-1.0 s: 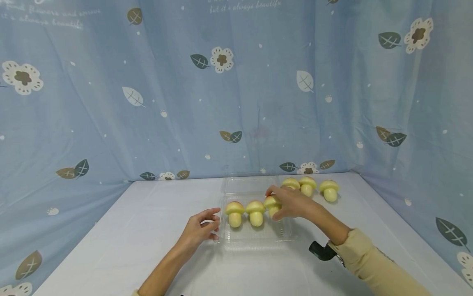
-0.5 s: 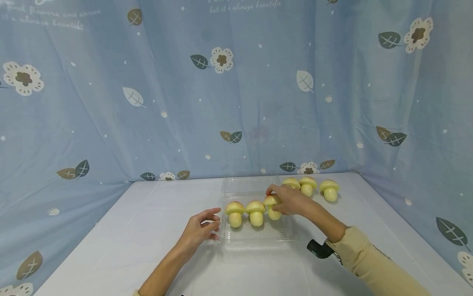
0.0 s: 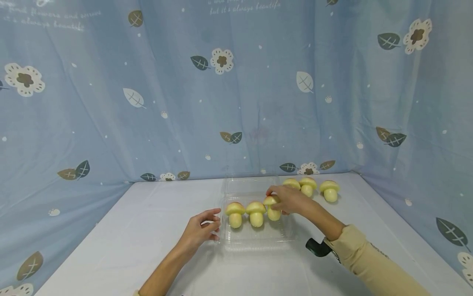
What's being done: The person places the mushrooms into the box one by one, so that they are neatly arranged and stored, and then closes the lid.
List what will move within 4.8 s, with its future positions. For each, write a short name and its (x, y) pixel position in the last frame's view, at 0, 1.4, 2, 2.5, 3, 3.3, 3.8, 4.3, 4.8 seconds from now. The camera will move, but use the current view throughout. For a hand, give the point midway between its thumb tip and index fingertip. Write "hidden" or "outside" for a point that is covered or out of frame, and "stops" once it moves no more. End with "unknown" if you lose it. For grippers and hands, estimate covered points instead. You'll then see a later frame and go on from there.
right hand: (268, 203) (269, 204) (269, 206) (269, 209) (270, 208) (276, 199) (291, 190) (306, 183) (318, 180)

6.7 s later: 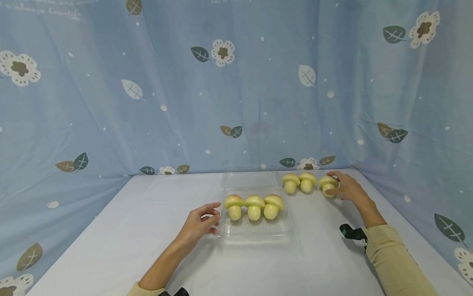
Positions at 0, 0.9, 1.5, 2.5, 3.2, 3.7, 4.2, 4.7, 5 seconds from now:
pale yellow toy mushroom: (329, 186) (329, 186) (329, 186) (326, 181) (320, 173) (311, 173) (302, 176) (298, 177) (292, 179)
right hand: (328, 184) (328, 185) (329, 186) (326, 180) (319, 173) (310, 173) (302, 176) (297, 177) (292, 180)

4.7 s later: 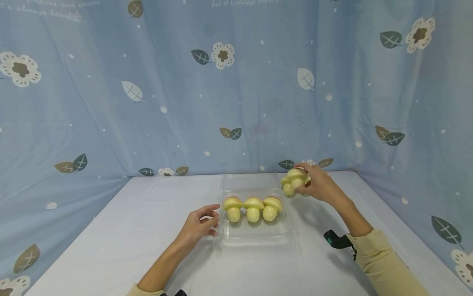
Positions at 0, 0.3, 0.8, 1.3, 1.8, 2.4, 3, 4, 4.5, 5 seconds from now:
pale yellow toy mushroom: (297, 178) (292, 180) (281, 184) (269, 191) (257, 200) (247, 208) (238, 218) (233, 227) stops
right hand: (296, 179) (291, 181) (278, 186) (266, 193) (254, 202) (244, 211) (235, 220) (231, 224) (232, 224) (241, 214)

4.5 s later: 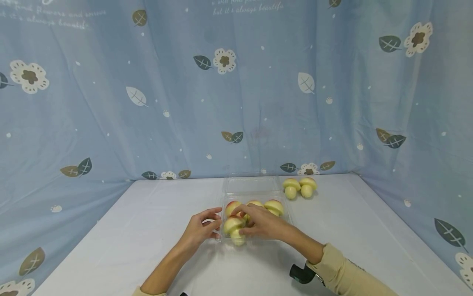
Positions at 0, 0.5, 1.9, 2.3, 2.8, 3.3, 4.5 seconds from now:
right hand: (234, 227) (242, 216) (272, 187) (280, 184) (287, 182) (295, 179) (306, 179)

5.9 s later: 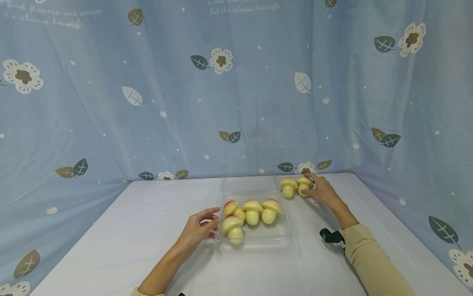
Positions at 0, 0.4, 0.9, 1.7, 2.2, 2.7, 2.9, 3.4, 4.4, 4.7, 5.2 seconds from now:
pale yellow toy mushroom: (304, 187) (304, 186) (306, 187) (307, 186) (308, 181) (305, 178) (303, 177) (296, 174) (286, 174) (280, 180) (271, 191)
right hand: (304, 183) (304, 184) (305, 184) (305, 183) (306, 179) (304, 176) (302, 175) (295, 173) (284, 175) (277, 180) (267, 192)

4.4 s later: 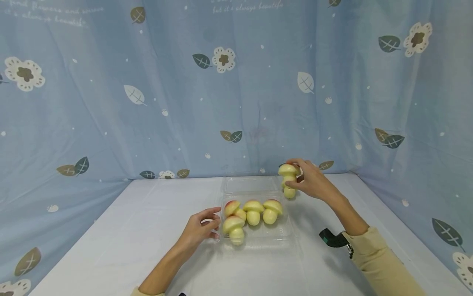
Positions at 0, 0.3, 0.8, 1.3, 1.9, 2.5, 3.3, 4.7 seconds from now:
pale yellow toy mushroom: (288, 174) (282, 180) (274, 191) (266, 202) (258, 215) (255, 221) (254, 229) (255, 228)
right hand: (286, 176) (279, 180) (269, 192) (262, 203) (255, 216) (251, 222) (253, 227) (270, 198)

